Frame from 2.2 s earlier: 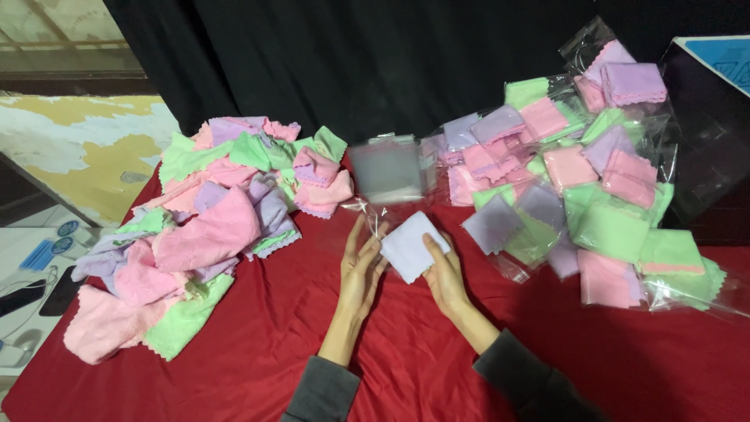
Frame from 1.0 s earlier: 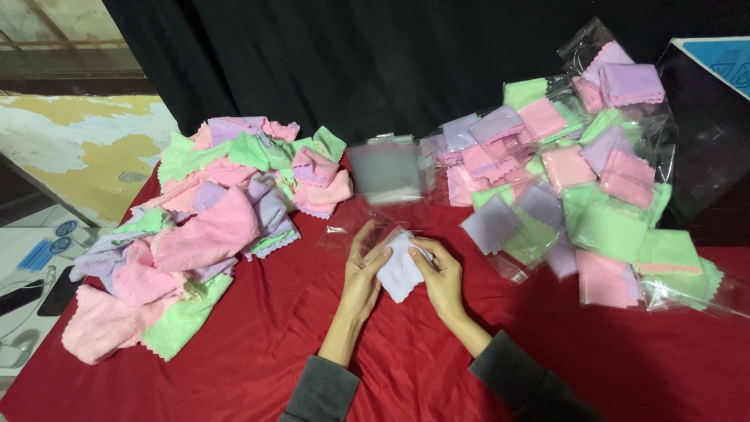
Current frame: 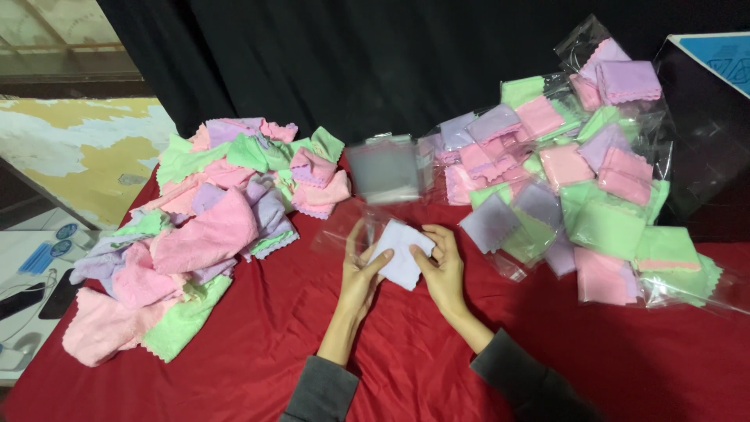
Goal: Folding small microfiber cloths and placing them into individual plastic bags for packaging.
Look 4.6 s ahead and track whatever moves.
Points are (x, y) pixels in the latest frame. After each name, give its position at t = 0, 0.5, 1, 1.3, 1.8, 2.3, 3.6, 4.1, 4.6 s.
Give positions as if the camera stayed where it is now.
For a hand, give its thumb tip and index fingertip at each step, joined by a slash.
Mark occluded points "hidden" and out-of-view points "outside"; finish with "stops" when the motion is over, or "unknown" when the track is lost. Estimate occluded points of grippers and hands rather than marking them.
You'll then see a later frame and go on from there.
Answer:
folded lavender and green cloth: (401, 253) (384, 243) (393, 238) (376, 252) (376, 245) (363, 252) (371, 241) (376, 238) (381, 245)
clear plastic bag: (352, 232) (341, 236) (377, 223) (363, 232) (369, 232) (357, 238) (375, 246) (391, 238) (395, 236)
left hand: (392, 250)/(363, 220) (376, 244)/(354, 220) (343, 246)/(366, 225) (347, 239)/(377, 230) (363, 227)/(395, 230) (325, 228)/(361, 216) (338, 237)/(378, 231) (370, 246)/(366, 234) (384, 253)/(373, 232)
right hand: (412, 248)/(426, 226) (422, 254)/(404, 232) (410, 257)/(404, 240) (387, 278)/(378, 262) (372, 295)/(372, 255) (368, 307)/(361, 267) (386, 280)/(378, 245) (448, 210)/(415, 219) (410, 255)/(411, 241)

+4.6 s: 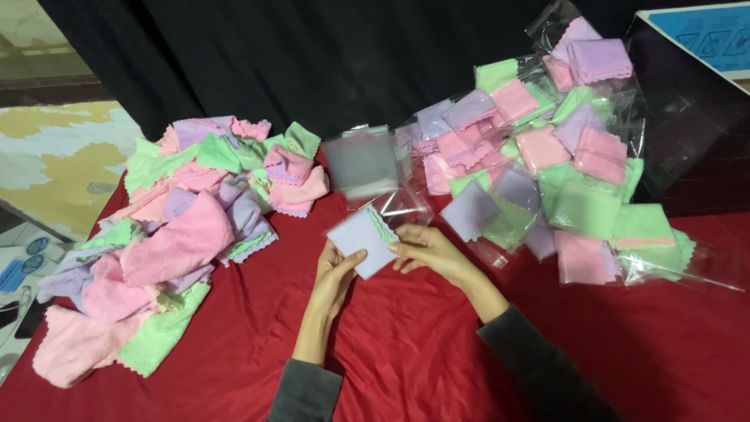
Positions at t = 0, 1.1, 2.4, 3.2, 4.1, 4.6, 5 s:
folded lavender and green cloth: (363, 240) (540, 98) stops
clear plastic bag: (377, 231) (543, 96) stops
pink and green two-sided cloth: (165, 164) (165, 164) (153, 148) (270, 214) (432, 411) (383, 237) (390, 290)
left hand: (365, 250)/(353, 230) (267, 247)/(258, 232) (153, 149)/(154, 126) (224, 159)/(262, 141) (298, 368)/(311, 348) (298, 264)/(303, 259) (297, 326)/(314, 315)
right hand: (391, 250)/(391, 236) (385, 261)/(376, 235) (383, 260)/(375, 236) (404, 233)/(408, 186) (530, 366)/(560, 366) (470, 257)/(460, 245) (454, 293)/(446, 285)

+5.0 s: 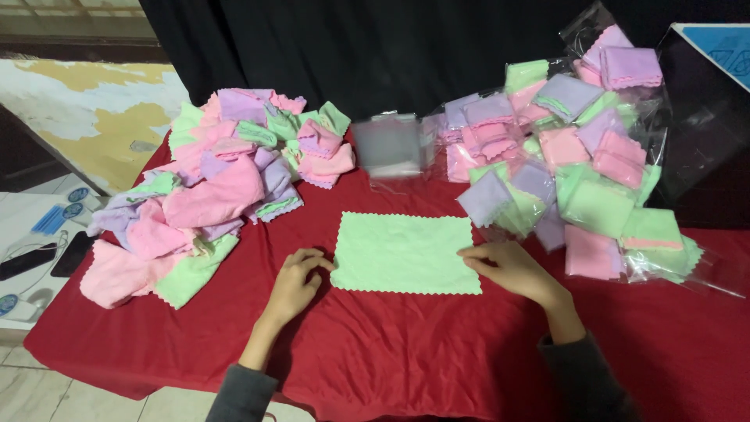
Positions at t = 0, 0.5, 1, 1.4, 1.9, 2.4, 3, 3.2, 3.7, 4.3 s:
pink and green two-sided cloth: (405, 253) (410, 252) (414, 251) (424, 253) stops
left hand: (316, 278)/(333, 270) (338, 225)/(333, 210) (347, 218)/(346, 216) (386, 215)/(380, 205) (415, 222)/(411, 210) (421, 219)/(418, 214) (404, 267)/(401, 234) (400, 278)/(393, 238) (471, 336)/(475, 304) (480, 309)/(475, 279)
right hand: (465, 262)/(458, 256) (350, 313)/(339, 294) (355, 290)/(349, 272) (394, 287)/(388, 285) (421, 292)/(413, 296) (426, 290)/(419, 296) (428, 289)/(423, 299) (430, 288)/(425, 300) (484, 234)/(474, 236) (461, 240)/(472, 226)

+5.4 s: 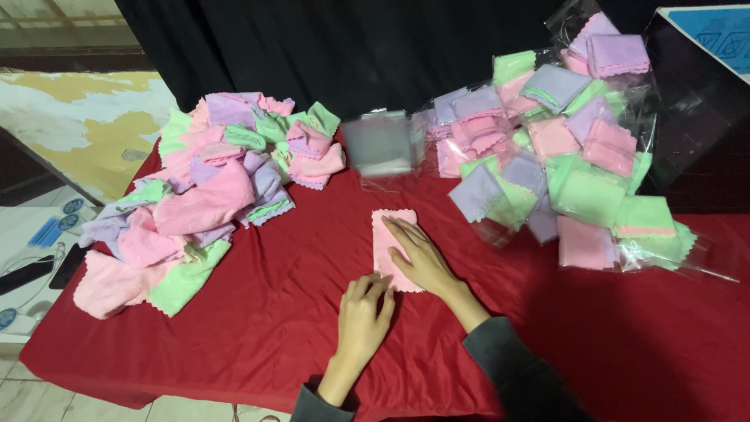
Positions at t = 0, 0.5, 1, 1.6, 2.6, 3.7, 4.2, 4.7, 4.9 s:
clear plastic bag: hidden hidden hidden hidden hidden hidden (382, 157) (381, 158) (376, 176)
left hand: (391, 291)/(389, 277) (389, 293)/(385, 286) (391, 283)/(391, 260) (394, 259)/(393, 248) (386, 244)/(381, 255) (385, 243)/(379, 221) (345, 226)/(343, 208) (342, 226)/(348, 215) (350, 222)/(349, 212)
right hand: (391, 249)/(384, 219) (387, 255)/(384, 228) (434, 242)/(416, 229) (414, 269)/(413, 261) (419, 241)/(425, 240) (416, 228)/(410, 219) (396, 173)/(387, 149) (393, 173)/(390, 170) (392, 182)/(392, 182)

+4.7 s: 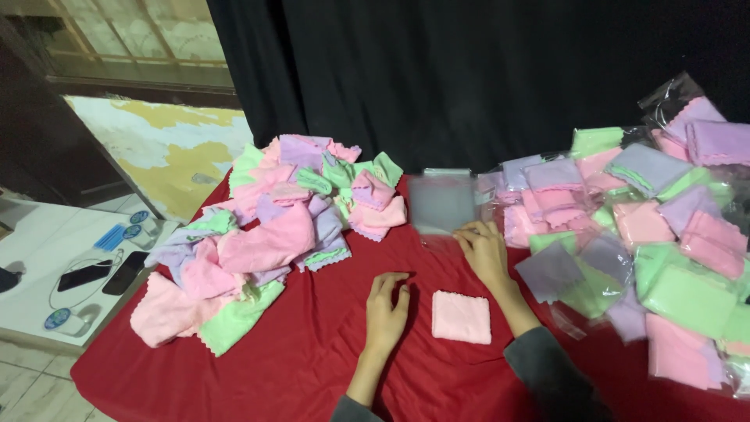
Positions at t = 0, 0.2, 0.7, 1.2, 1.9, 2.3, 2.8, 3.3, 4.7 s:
pink and green two-sided cloth: (461, 318) (461, 318) (461, 318) (461, 318) (461, 318) (465, 327) (480, 326) (478, 330) (488, 330)
clear plastic bag: (446, 218) (445, 240) (487, 335) (451, 293) (399, 273) (395, 277) (399, 277) (414, 274) (433, 294)
left hand: (403, 288)/(409, 276) (412, 284)/(410, 273) (457, 363)/(472, 313) (441, 306)/(438, 302) (411, 283)/(418, 275) (404, 277)/(408, 269) (403, 279)/(406, 267) (427, 293)/(435, 286) (458, 330)/(465, 305)
right hand: (457, 236)/(454, 231) (460, 248)/(460, 248) (526, 328)/(519, 342) (474, 338)/(476, 313) (495, 319)/(513, 295) (475, 340)/(480, 313) (479, 331)/(483, 303) (479, 335)/(485, 308) (488, 324)/(499, 312)

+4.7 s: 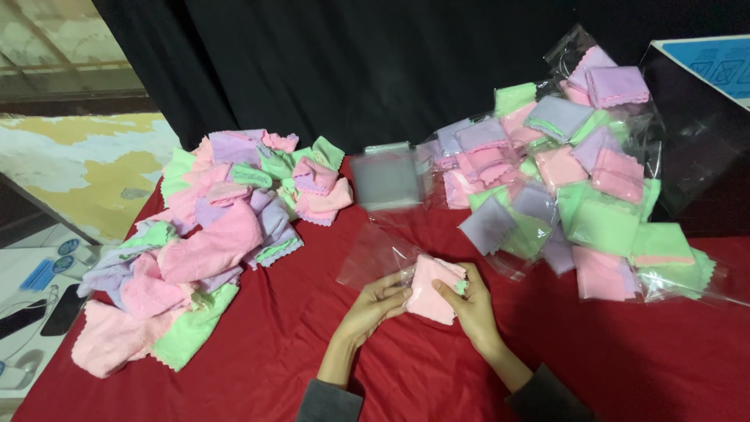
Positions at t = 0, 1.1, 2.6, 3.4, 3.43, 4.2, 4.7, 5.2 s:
pink and green two-sided cloth: (436, 288) (428, 282) (420, 269) (410, 273) (410, 273) (397, 277) (416, 268) (400, 283)
clear plastic bag: (381, 265) (381, 260) (396, 241) (403, 245) (403, 245) (390, 264) (422, 276) (415, 288)
left hand: (408, 294)/(413, 269) (421, 294)/(410, 259) (389, 281)/(403, 258) (396, 278)/(394, 250) (396, 278)/(395, 251) (361, 262)/(392, 246) (401, 283)/(434, 278) (391, 283)/(389, 263)
right hand: (436, 283)/(445, 270) (441, 277)/(437, 269) (435, 292)/(428, 276) (411, 315)/(405, 280) (411, 314)/(405, 280) (396, 333)/(390, 290) (398, 332)/(413, 270) (442, 291)/(425, 278)

